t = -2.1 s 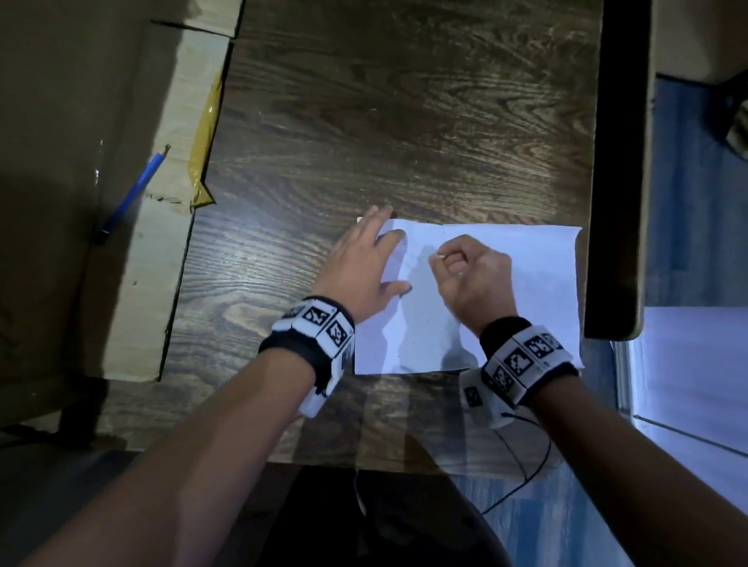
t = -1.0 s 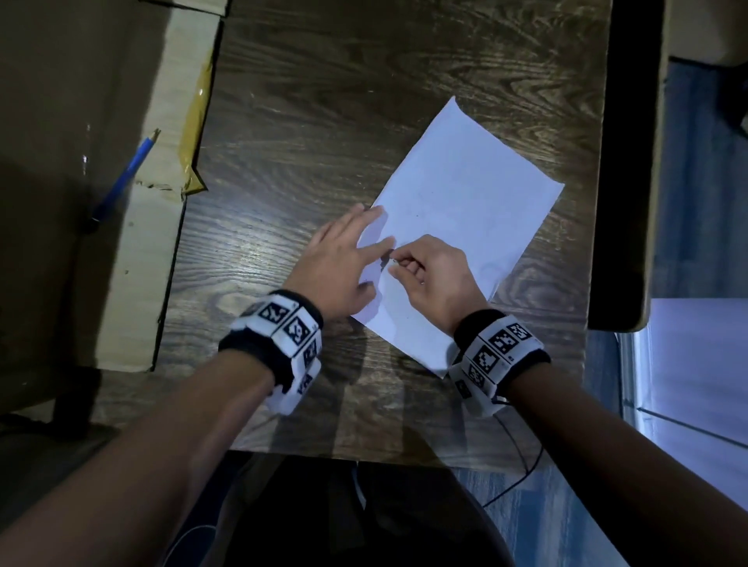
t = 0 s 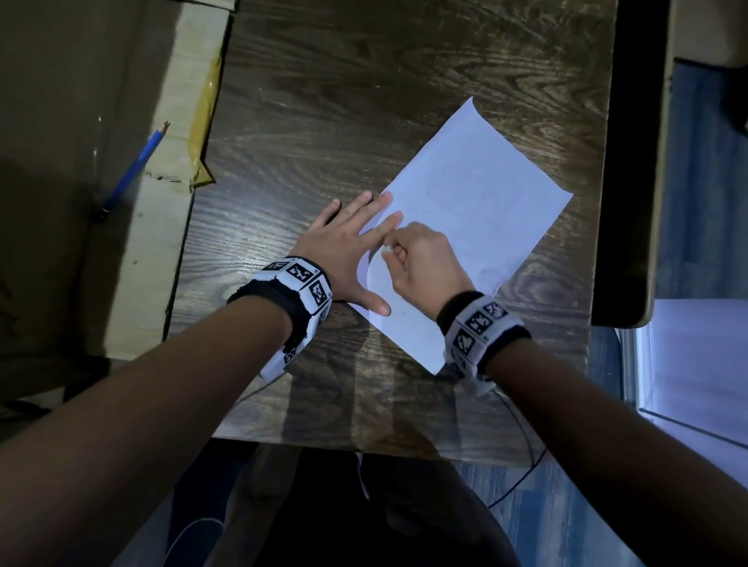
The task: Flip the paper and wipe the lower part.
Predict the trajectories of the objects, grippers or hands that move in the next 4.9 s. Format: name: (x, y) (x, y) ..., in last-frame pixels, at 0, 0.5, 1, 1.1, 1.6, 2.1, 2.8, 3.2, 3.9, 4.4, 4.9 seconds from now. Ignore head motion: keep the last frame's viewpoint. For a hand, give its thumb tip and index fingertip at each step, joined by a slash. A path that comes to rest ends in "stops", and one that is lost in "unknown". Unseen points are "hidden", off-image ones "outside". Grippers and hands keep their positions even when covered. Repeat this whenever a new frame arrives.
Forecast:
white sheet of paper: (456, 235) (456, 235) (456, 235) (456, 235) (456, 235) (456, 235) (456, 235) (456, 235) (455, 234) (424, 255) (419, 258)
small white eraser: (387, 249) (383, 288) (381, 243) (383, 243) (384, 263) (406, 211) (410, 213) (426, 193) (456, 216) (412, 267) (386, 307)
left hand: (391, 311)/(399, 214) (389, 310)/(394, 211) (391, 312)/(389, 203) (392, 313)/(389, 202) (391, 311)/(387, 201) (393, 313)/(389, 202) (395, 311)/(389, 202) (395, 311)/(389, 201) (399, 295)/(377, 218) (355, 295)/(345, 290) (381, 344)/(370, 238)
right hand: (391, 252)/(386, 258) (385, 291)/(385, 296) (385, 247)/(385, 258) (388, 245)/(387, 256) (387, 265)/(383, 273) (410, 213)/(405, 219) (414, 213)/(407, 219) (432, 195)/(424, 203) (459, 213)/(458, 218) (415, 268)/(415, 270) (387, 304)/(387, 308)

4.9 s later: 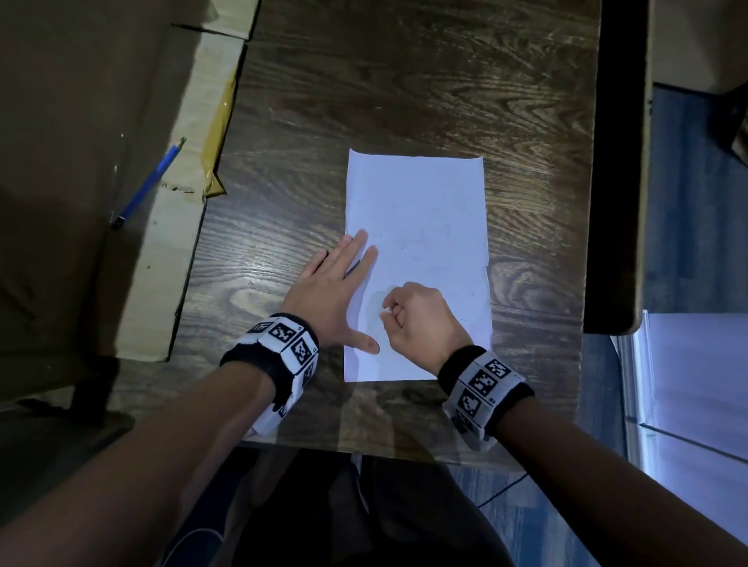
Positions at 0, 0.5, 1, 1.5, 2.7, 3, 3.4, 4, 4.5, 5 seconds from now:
white sheet of paper: (417, 265) (422, 271) (422, 271) (422, 271) (400, 259) (398, 257) stops
small white eraser: (386, 311) (403, 331) (386, 319) (385, 281) (448, 300) (439, 294) (419, 286) (422, 269) (424, 292) (423, 279)
left hand: (381, 348)/(371, 246) (385, 317)/(380, 247) (391, 356)/(391, 260) (392, 359)/(388, 251) (399, 317)/(393, 242) (404, 343)/(399, 247) (417, 331)/(421, 247) stops
right hand: (387, 308)/(387, 313) (404, 331)/(404, 334) (390, 320)/(390, 326) (388, 284)/(387, 293) (445, 302)/(450, 299) (438, 295)/(440, 292) (423, 285)/(420, 286) (425, 268)/(424, 268) (426, 293)/(424, 293) (426, 280)/(424, 284)

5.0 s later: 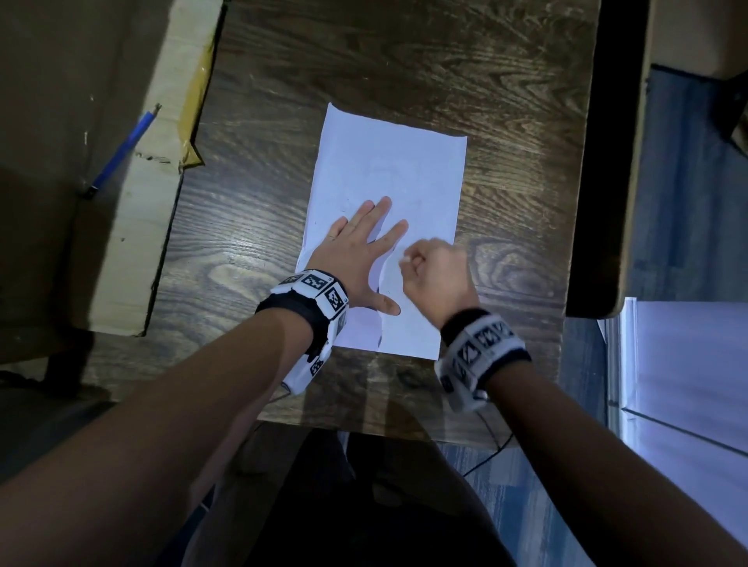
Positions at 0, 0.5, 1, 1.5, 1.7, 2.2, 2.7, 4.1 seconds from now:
small white eraser: (406, 258) (407, 234) (402, 255) (399, 262) (386, 285) (384, 272) (385, 300) (391, 285)
left hand: (398, 310)/(404, 220) (399, 310)/(404, 219) (398, 309)/(403, 219) (379, 319)/(397, 221) stops
right hand: (408, 259)/(407, 263) (411, 235)/(409, 238) (407, 257)/(406, 262) (406, 265)/(404, 264) (387, 291)/(388, 290) (387, 276)/(387, 278) (387, 307)/(386, 307) (392, 292)/(392, 292)

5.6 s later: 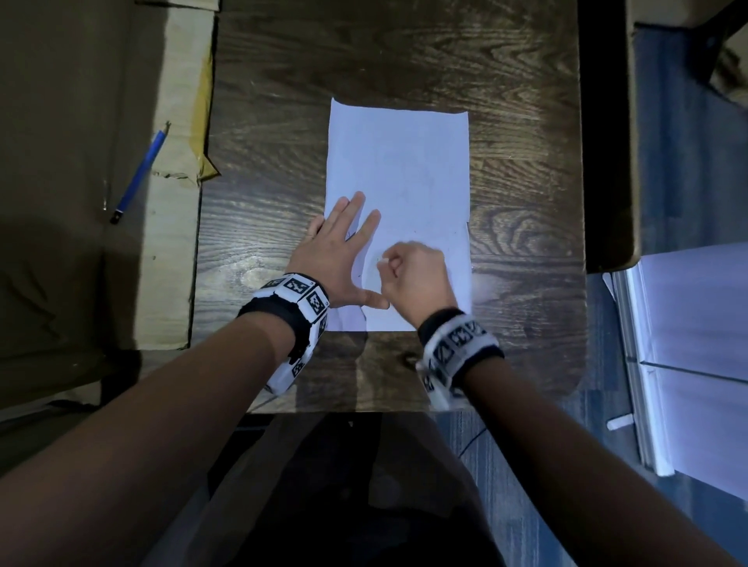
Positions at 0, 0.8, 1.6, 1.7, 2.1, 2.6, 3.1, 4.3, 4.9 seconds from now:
white sheet of paper: (397, 216) (397, 216) (397, 216) (397, 216) (397, 216) (397, 216) (397, 216) (412, 219) (411, 220)
small white eraser: (383, 261) (393, 242) (403, 245) (402, 250) (408, 254) (428, 224) (437, 234) (442, 271) (443, 209)
left hand: (386, 302)/(376, 210) (389, 304)/(377, 209) (395, 254)/(408, 185) (398, 258)/(408, 185) (406, 279)/(408, 185) (410, 286)/(407, 187) (411, 286)/(408, 187) (441, 293)/(442, 199) (448, 296)/(434, 195)
right hand: (386, 263)/(386, 268) (398, 244)/(393, 246) (410, 250)/(404, 257) (409, 256)/(408, 264) (411, 256)/(412, 259) (432, 224)/(429, 228) (441, 235)/(437, 234) (447, 273)/(448, 280) (447, 208)/(444, 216)

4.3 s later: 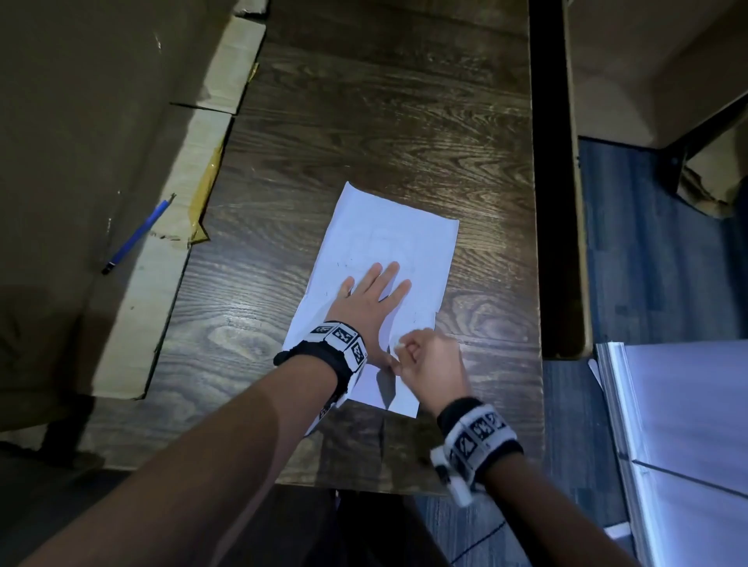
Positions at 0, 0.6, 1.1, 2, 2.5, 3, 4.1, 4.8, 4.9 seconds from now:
white sheet of paper: (375, 295) (375, 295) (376, 296) (368, 311) (354, 335) stops
small white eraser: (400, 346) (405, 288) (409, 287) (406, 314) (397, 337) (389, 309) (381, 293) (382, 288) (385, 316)
left hand: (399, 367)/(406, 279) (405, 370)/(399, 274) (391, 320)/(382, 238) (317, 304)/(323, 294) (392, 355)/(379, 277) (391, 368)/(385, 270) stops
right hand: (404, 348)/(405, 355) (409, 288)/(405, 294) (413, 288)/(413, 291) (408, 315)/(406, 317) (400, 339)/(398, 338) (395, 311)/(391, 314) (386, 296)/(382, 303) (387, 290)/(385, 295) (390, 319)/(387, 323)

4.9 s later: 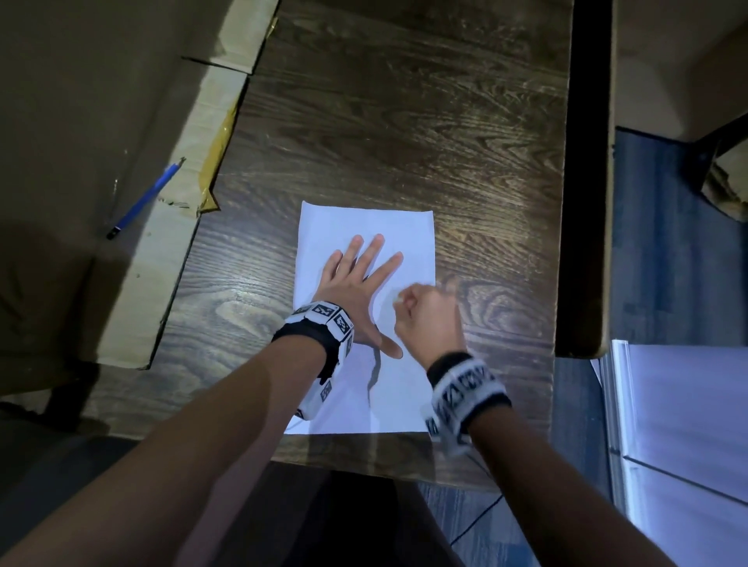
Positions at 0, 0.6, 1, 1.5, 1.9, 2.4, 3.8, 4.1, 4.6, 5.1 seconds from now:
small white eraser: (399, 300) (397, 268) (399, 268) (394, 304) (395, 304) (396, 285) (370, 301) (371, 299) (371, 287) (368, 262)
left hand: (400, 353)/(401, 251) (401, 355)/(400, 249) (403, 356)/(400, 249) (402, 353)/(400, 250) (401, 352)/(399, 249) (367, 327)/(357, 242) (372, 334)/(367, 242) (374, 335)/(367, 241) stops
right hand: (403, 304)/(400, 307) (402, 271)/(399, 278) (405, 272)/(403, 279) (399, 307)/(396, 313) (401, 307)/(398, 311) (402, 287)/(398, 293) (375, 304)/(373, 309) (376, 301)/(374, 305) (375, 289)/(374, 297) (373, 265)/(372, 275)

